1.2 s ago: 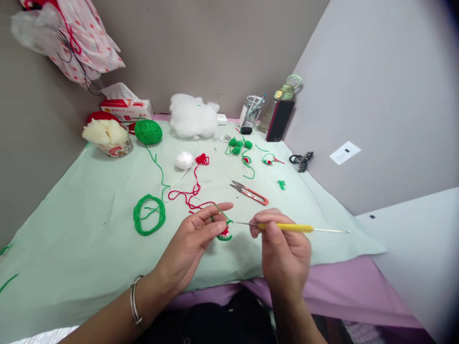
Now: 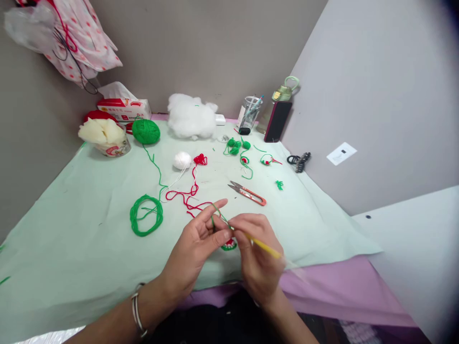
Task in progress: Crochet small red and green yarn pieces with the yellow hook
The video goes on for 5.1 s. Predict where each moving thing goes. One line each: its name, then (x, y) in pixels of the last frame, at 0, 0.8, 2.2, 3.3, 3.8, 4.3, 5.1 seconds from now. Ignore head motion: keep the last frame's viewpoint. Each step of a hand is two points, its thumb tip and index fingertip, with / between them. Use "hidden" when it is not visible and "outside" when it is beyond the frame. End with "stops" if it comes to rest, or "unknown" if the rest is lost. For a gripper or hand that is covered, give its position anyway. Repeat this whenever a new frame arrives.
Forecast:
yellow crochet hook: (264, 247) (247, 267) (278, 220) (232, 197) (231, 163) (213, 179) (216, 173)
small red, white and green crochet piece: (229, 243) (222, 242) (213, 241) (198, 195) (196, 188) (198, 183) (200, 179)
left hand: (236, 225)/(228, 199) (232, 222)/(230, 201) (228, 225)/(230, 206) (214, 198)/(216, 204) (208, 175)/(208, 184) (203, 175)/(205, 177) (203, 178)/(200, 182)
right hand: (237, 230)/(226, 223) (232, 237)/(220, 227) (262, 218)/(249, 223) (213, 200)/(222, 210) (216, 167)/(221, 175) (201, 182)/(197, 179) (200, 179)/(205, 185)

